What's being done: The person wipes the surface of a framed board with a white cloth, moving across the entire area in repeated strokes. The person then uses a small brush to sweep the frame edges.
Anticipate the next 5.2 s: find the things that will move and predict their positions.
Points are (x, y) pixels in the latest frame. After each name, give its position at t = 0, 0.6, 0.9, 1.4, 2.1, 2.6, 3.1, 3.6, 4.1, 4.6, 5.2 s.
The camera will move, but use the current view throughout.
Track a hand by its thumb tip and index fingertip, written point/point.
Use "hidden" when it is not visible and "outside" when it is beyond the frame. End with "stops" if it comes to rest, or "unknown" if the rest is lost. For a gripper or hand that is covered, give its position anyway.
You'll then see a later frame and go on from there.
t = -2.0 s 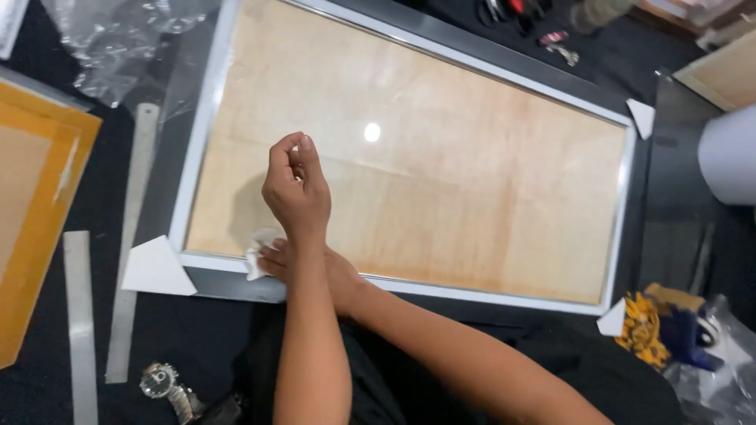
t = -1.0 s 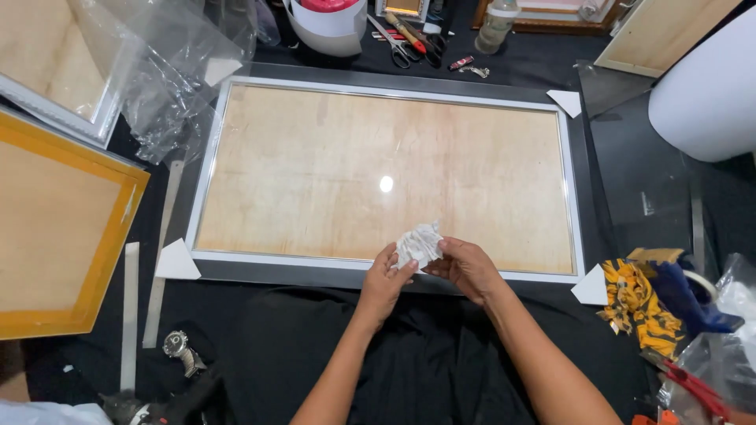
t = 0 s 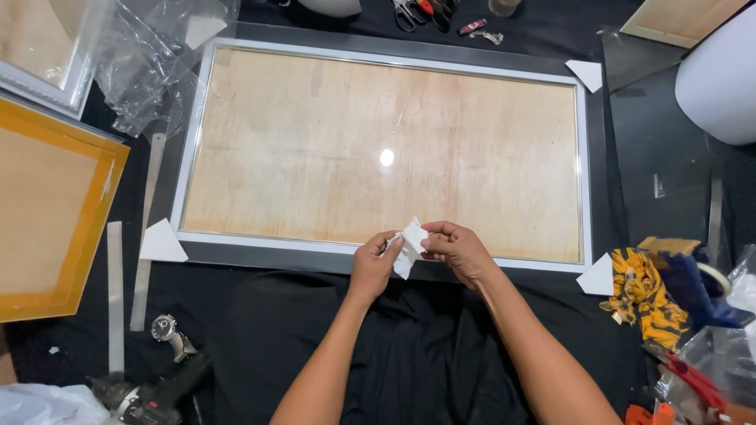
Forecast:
white wiping cloth: (409, 246) (409, 224) (412, 229) (403, 225) (427, 248) (403, 229) (404, 233) (413, 225) (261, 233) (203, 225) (230, 76)
left hand: (402, 239)/(403, 234) (389, 222)/(382, 217) (399, 228)/(404, 222) (368, 229)/(365, 221) (411, 238)/(387, 208) (396, 223)/(391, 217) (379, 227)/(375, 233) (264, 235)/(226, 206) (214, 246)/(162, 235) (213, 251)/(171, 237) (204, 249)/(163, 234)
right hand: (420, 244)/(423, 228) (412, 216)/(415, 224) (408, 224)/(412, 232) (432, 219)/(429, 222) (443, 223)/(440, 223) (413, 225)/(415, 222) (445, 232)/(420, 227) (390, 254)/(396, 224) (251, 269)/(246, 239) (195, 259)/(188, 242) (216, 94)/(221, 74)

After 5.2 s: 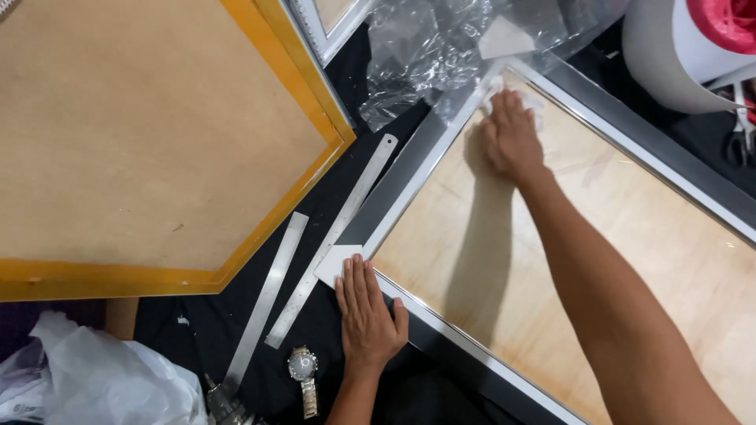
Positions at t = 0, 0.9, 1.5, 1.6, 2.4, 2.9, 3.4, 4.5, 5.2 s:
white wiping cloth: (512, 106) (424, 282) (549, 117) (534, 136) (493, 200) (533, 154) (441, 303) (475, 308) (600, 169)
left hand: (398, 299)/(367, 261) (418, 322)/(399, 271) (427, 316)/(403, 268) (429, 316)/(402, 267) (426, 325)/(398, 269) (427, 319)/(396, 265) (425, 319)/(396, 269) (422, 313)/(398, 275) (569, 271)/(546, 231)
right hand: (486, 119)/(495, 94) (408, 313)/(401, 277) (520, 129)/(539, 102) (505, 146)/(526, 120) (470, 223)/(474, 190) (508, 163)/(518, 143) (426, 337)/(423, 300) (447, 341)/(457, 299) (571, 181)/(588, 157)

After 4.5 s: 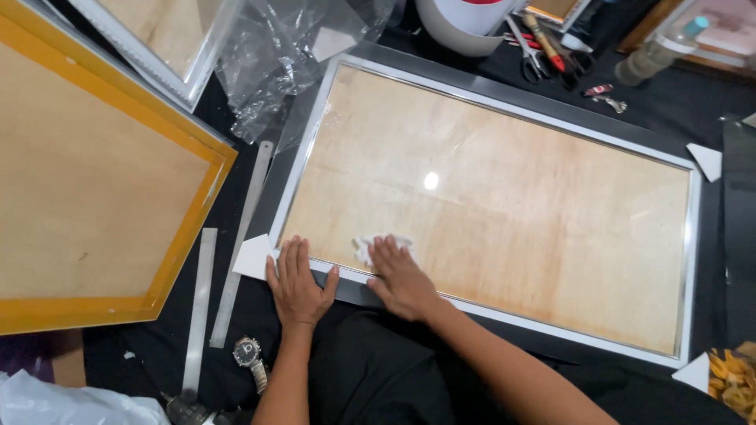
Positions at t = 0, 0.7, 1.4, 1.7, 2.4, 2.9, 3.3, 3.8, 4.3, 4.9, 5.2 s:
white wiping cloth: (383, 249) (440, 112) (433, 275) (453, 220) (451, 183) (467, 254) (486, 120) (477, 249) (493, 214) (502, 186) (514, 285)
left hand: (336, 266)/(307, 242) (430, 189)/(407, 167) (444, 220)/(425, 196) (451, 200)/(426, 187) (439, 185)/(421, 174) (464, 212)/(440, 198) (456, 197)/(439, 188) (463, 217)/(442, 203) (476, 226)/(447, 200) (481, 239)/(458, 197) (533, 329)/(525, 274)
right hand: (367, 283)/(369, 249) (423, 128)/(432, 107) (403, 310)/(403, 277) (425, 251)/(424, 225) (433, 210)/(440, 183) (440, 283)/(446, 257) (460, 137)/(474, 121) (446, 283)/(457, 248) (469, 236)/(479, 212) (473, 216)/(490, 186) (482, 326)/(477, 284)

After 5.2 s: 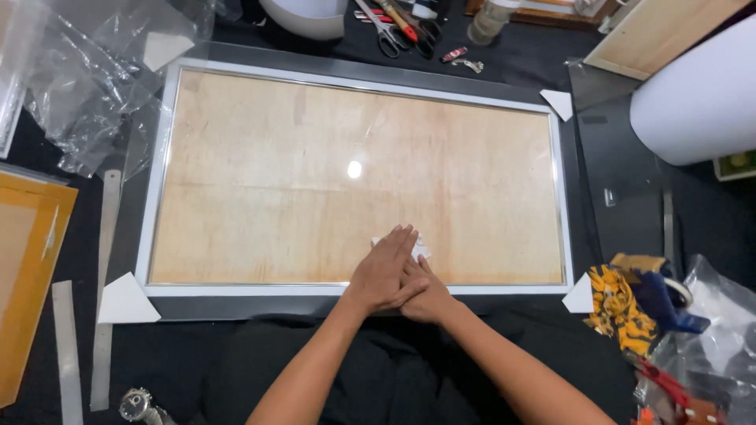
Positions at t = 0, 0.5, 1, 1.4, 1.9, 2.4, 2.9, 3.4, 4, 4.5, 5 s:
white wiping cloth: (408, 248) (416, 227) (425, 102) (436, 158) (426, 268) (459, 138) (459, 156) (472, 265) (501, 136) (502, 172) (510, 237)
left hand: (430, 285)/(417, 235) (455, 271)/(420, 233) (469, 131)/(421, 109) (462, 198)/(435, 166) (468, 302)/(443, 265) (490, 167)/(457, 142) (462, 189)/(459, 165) (479, 300)/(466, 262) (516, 175)/(492, 137) (518, 218)/(492, 175) (524, 283)/(506, 244)
right hand: (384, 295)/(377, 256) (481, 236)/(481, 224) (474, 194)/(466, 184) (479, 190)/(470, 181) (476, 252)/(462, 225) (507, 195)/(489, 199) (510, 179)/(490, 185) (568, 197)/(585, 189) (583, 221)/(583, 210) stops

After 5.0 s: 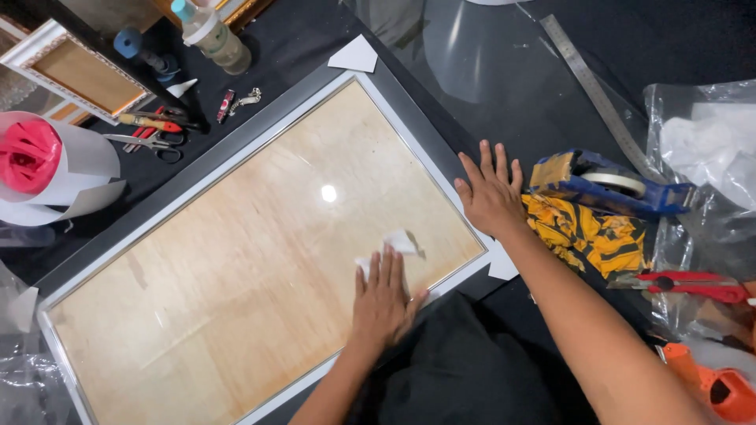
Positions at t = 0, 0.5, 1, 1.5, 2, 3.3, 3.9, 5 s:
white wiping cloth: (391, 250) (330, 97) (416, 210) (411, 177) (353, 81) (362, 83) (447, 225) (359, 165)
left hand: (429, 293)/(398, 255) (366, 114)/(334, 106) (460, 254)/(424, 222) (443, 207)/(416, 183) (378, 89)/(357, 86) (399, 91)/(362, 89) (484, 266)/(452, 231) (401, 195)/(365, 174)
right hand: (457, 179)/(462, 154) (457, 176)/(462, 153) (458, 177)/(463, 155) (457, 177)/(463, 153) (458, 175)/(462, 151) (453, 184)/(466, 151) (453, 187)/(464, 155) (438, 201)/(463, 156)

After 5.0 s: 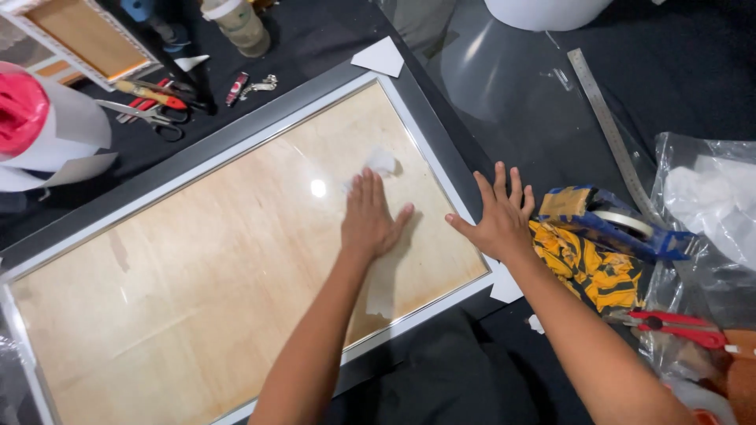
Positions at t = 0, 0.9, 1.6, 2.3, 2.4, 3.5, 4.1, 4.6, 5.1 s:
white wiping cloth: (373, 169) (333, 118) (389, 285) (303, 127) (299, 124) (376, 306) (299, 165) (309, 225) (333, 328)
left hand: (413, 205)/(376, 179) (370, 142)/(336, 126) (431, 331)/(394, 286) (345, 146)/(309, 138) (343, 139)/(304, 132) (314, 376)/(326, 347) (231, 340)/(237, 327) (241, 342)/(246, 323) (311, 350)/(308, 329)
right hand: (449, 215)/(477, 174) (448, 213)/(476, 171) (452, 218)/(480, 176) (448, 212)/(478, 174) (448, 211)/(478, 173) (371, 351)/(375, 311) (294, 203)/(302, 164) (309, 265)/(313, 223) (334, 337)/(344, 324)

